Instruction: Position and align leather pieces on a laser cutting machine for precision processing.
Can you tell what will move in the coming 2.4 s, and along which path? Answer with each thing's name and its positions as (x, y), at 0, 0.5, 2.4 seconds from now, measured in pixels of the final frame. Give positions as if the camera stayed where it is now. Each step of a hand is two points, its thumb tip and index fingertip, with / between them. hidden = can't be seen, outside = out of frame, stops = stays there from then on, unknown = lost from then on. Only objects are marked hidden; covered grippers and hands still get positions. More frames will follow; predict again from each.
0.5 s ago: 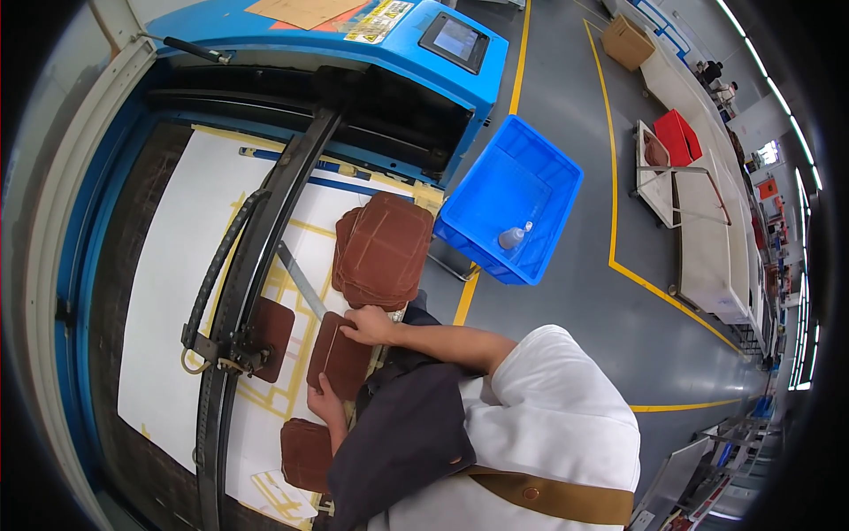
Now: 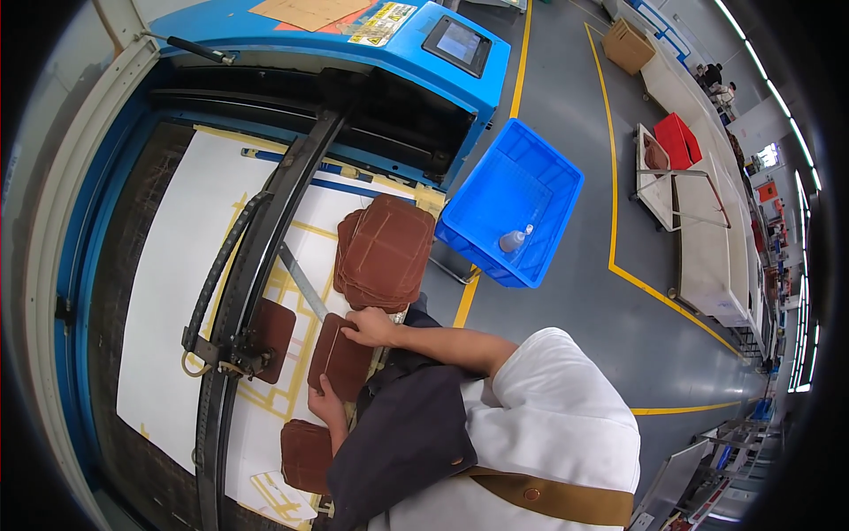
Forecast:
left hand: (322, 376)/(320, 371) (327, 372)/(329, 387) (314, 372)/(314, 377)

